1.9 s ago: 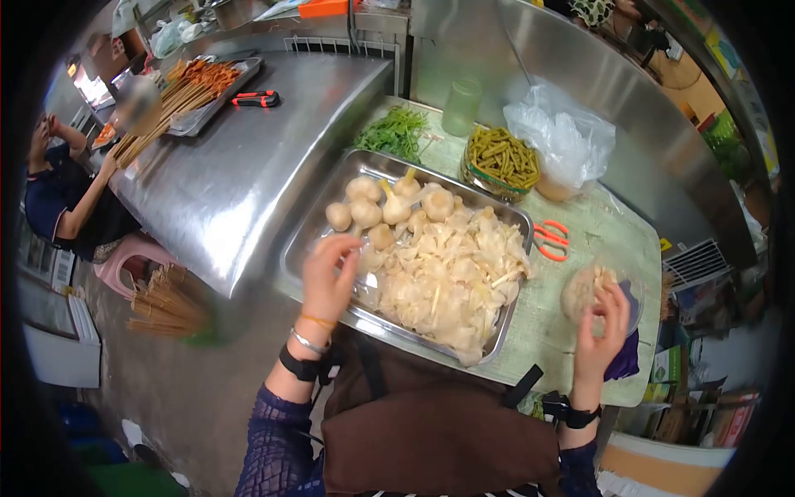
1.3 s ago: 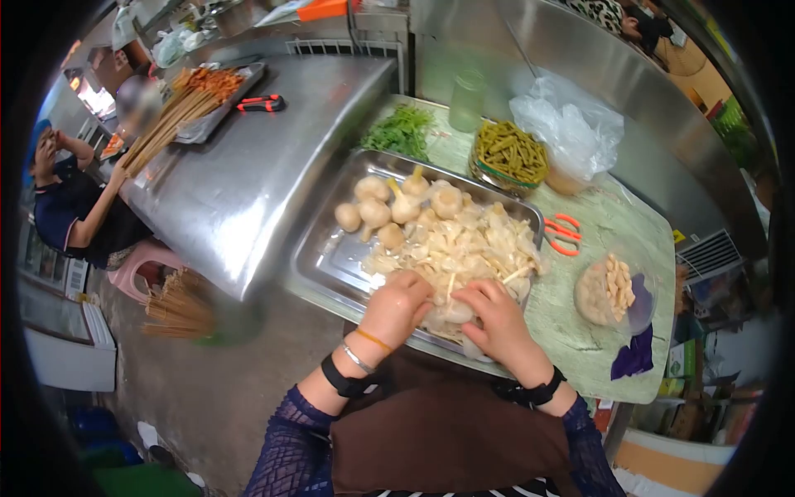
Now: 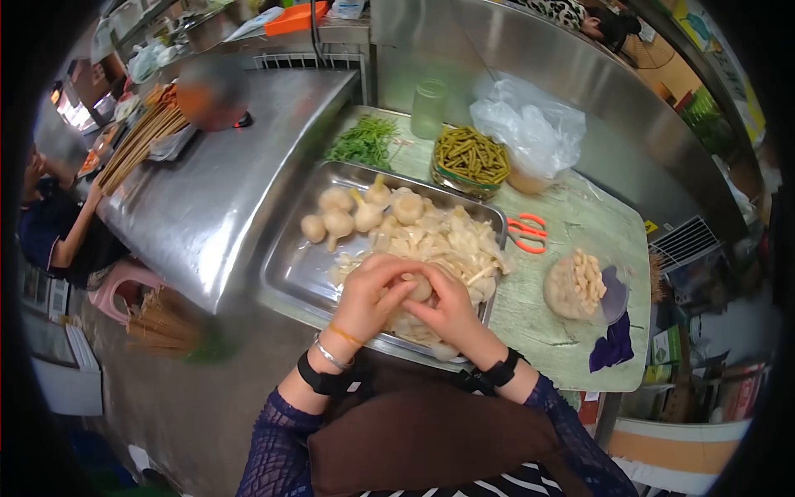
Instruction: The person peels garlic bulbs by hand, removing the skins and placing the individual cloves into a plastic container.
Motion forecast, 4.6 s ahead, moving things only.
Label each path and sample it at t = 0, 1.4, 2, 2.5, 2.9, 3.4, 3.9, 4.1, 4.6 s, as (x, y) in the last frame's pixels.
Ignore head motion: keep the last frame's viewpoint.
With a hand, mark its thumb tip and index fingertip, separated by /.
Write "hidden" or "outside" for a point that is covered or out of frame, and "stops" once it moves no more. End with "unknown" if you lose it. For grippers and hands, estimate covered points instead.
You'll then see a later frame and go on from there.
garlic bulb: (417, 288) (426, 289) (437, 285) (426, 290) (421, 291) (420, 286) (412, 281) (413, 274) (428, 274)
left hand: (413, 284)/(415, 272) (418, 280)/(422, 270) (388, 265)/(394, 260) (412, 294)/(423, 273) (406, 291)/(416, 279) (401, 279)/(408, 271) (385, 263)/(394, 261) (382, 262)/(390, 257) (367, 270)/(378, 256)
right hand: (408, 304)/(412, 265) (417, 294)/(421, 266) (425, 293)/(434, 262) (410, 309)/(416, 268) (412, 305)/(417, 263) (412, 302)/(414, 267) (411, 297)/(412, 270) (422, 289)/(418, 260) (424, 291)/(430, 256)

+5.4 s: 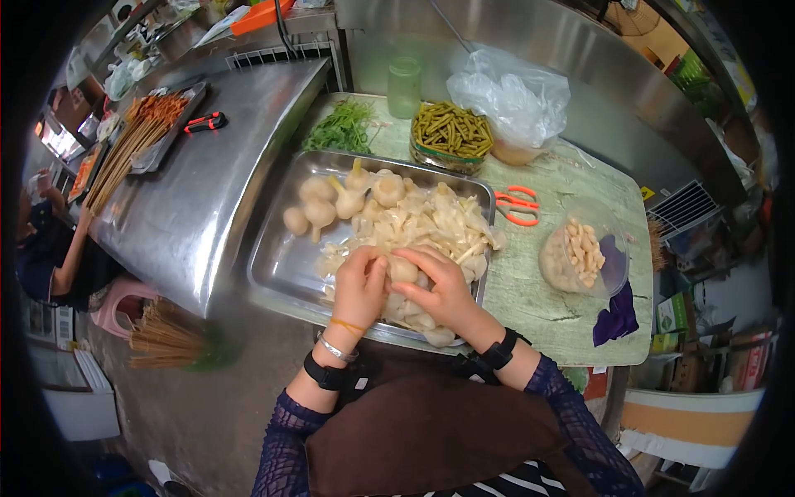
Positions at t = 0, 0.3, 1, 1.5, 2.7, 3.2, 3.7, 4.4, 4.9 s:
garlic bulb: (401, 270) (401, 270) (403, 272) (405, 260) (422, 266) (414, 267) (413, 271) (418, 279) (425, 273)
left hand: (386, 262)/(385, 261) (382, 262)/(381, 257) (384, 266)/(387, 260) (365, 249)/(361, 231) (394, 269)/(394, 256) (376, 266)/(372, 247) (397, 277)/(394, 258) (404, 278)/(398, 267) (401, 277)/(394, 261)
right hand: (399, 290)/(399, 253) (395, 287)/(399, 250) (399, 290)/(397, 251) (409, 282)/(407, 243) (411, 285)/(414, 254) (410, 283)/(404, 256) (406, 279)/(409, 261) (410, 279)/(416, 275) (410, 274)/(417, 269)

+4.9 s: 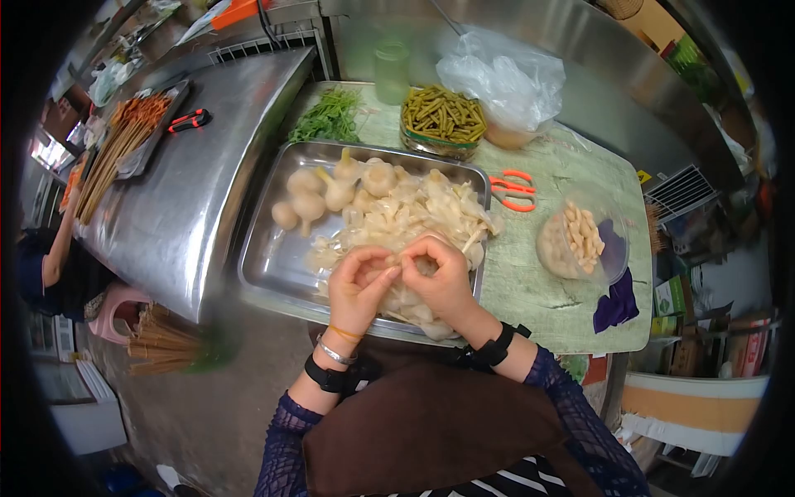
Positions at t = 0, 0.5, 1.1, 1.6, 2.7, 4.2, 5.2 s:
garlic bulb: (420, 265) (412, 261) (402, 260) (399, 265) (404, 259) (413, 256) (412, 255)
left hand: (395, 270)/(387, 253) (372, 254)/(368, 240) (378, 266)/(378, 255) (378, 269)/(379, 261) (381, 260)/(385, 254) (385, 270)/(385, 264) (400, 264)/(393, 257)
right hand: (404, 266)/(412, 262) (397, 269)/(406, 262) (402, 262)/(400, 248) (397, 270)/(400, 257) (407, 258)/(402, 250) (418, 247)/(408, 251) (406, 258)/(402, 241)

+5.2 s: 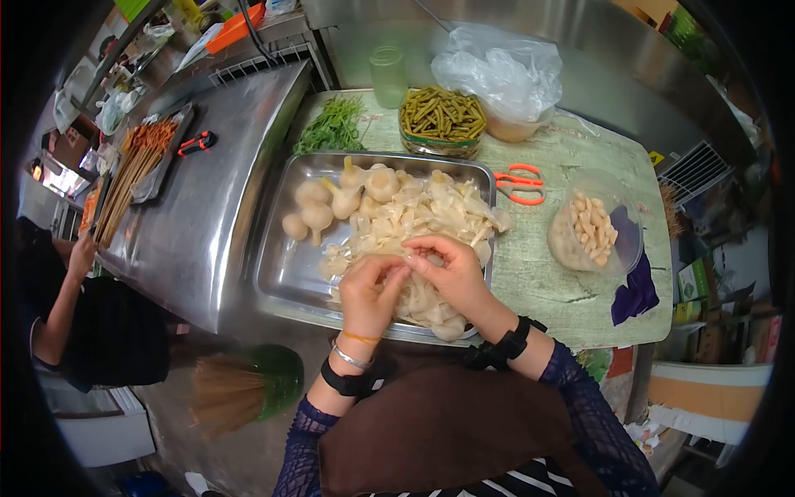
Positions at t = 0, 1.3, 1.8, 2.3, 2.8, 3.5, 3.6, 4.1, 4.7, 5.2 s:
garlic bulb: (416, 258) (414, 259) (402, 261) (406, 254) (415, 257) (420, 256) (430, 250) stops
left hand: (405, 268)/(397, 261) (400, 265)/(394, 254) (390, 265)/(392, 253) (390, 256)/(398, 256) (394, 254)/(404, 252) (388, 256)/(400, 254) (376, 253)/(391, 252) (359, 258)/(354, 242) (411, 269)/(409, 256) (398, 270)/(403, 256)
right hand: (410, 262)/(405, 245) (407, 274)/(415, 250) (406, 273)/(408, 258) (406, 266)/(405, 261) (415, 270)/(414, 264) (421, 268)/(410, 255) (429, 261)/(415, 248) (429, 259)/(416, 245) (428, 267)/(416, 247) (426, 265)/(414, 247)

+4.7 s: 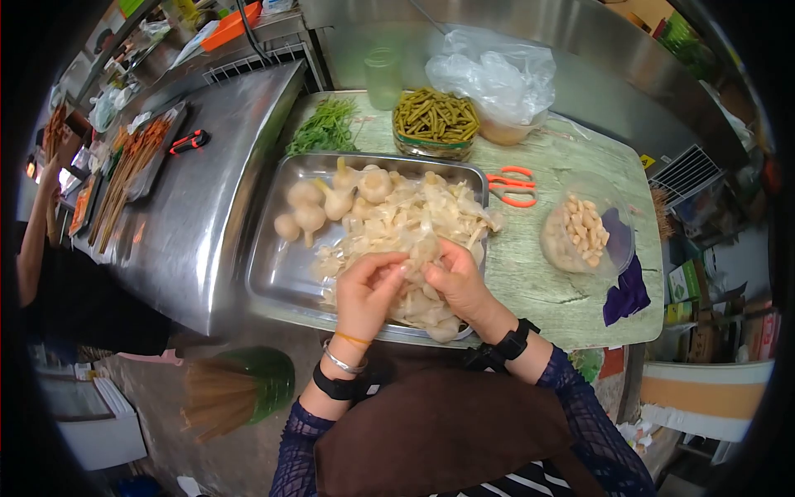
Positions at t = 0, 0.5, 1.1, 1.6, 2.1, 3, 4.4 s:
left hand: (404, 270)/(402, 256) (392, 271)/(397, 256) (397, 272)/(397, 255) (408, 276)/(407, 261) (403, 271)/(401, 260) (398, 266)/(402, 264) (367, 262)/(375, 260)

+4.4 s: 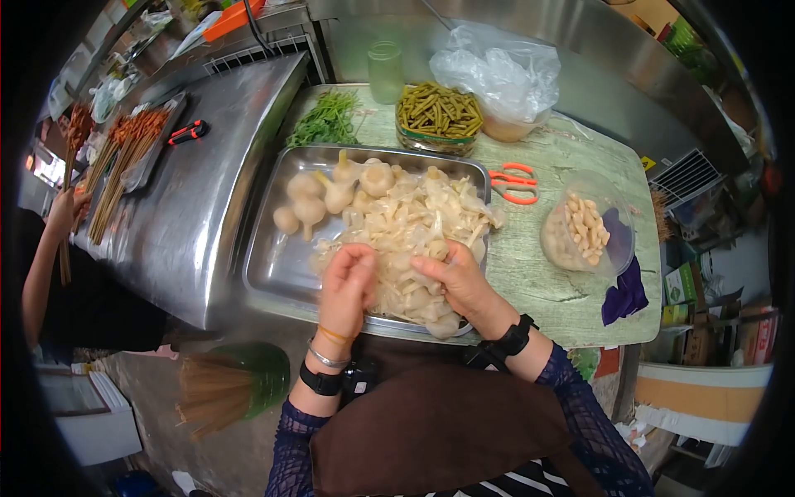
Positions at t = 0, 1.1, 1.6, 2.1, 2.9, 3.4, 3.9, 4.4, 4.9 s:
garlic bulb: (429, 255) (424, 253) (405, 268) (394, 282) (399, 281) (409, 264) (387, 267) (397, 269) (393, 256)
left hand: (369, 256)/(376, 254) (372, 257)/(370, 241) (402, 278)/(398, 258) (395, 285)/(390, 270) (351, 261)/(361, 252) (370, 273)/(369, 254) (391, 278)/(380, 252) (400, 283)/(397, 255) (395, 271)/(388, 251)
right hand: (415, 260)/(405, 246) (406, 266)/(409, 249) (399, 281)/(401, 263) (398, 293)/(398, 281) (392, 286)/(399, 279) (389, 276)/(390, 234) (392, 266)/(396, 261) (404, 253)/(401, 267) (405, 256)/(403, 256)

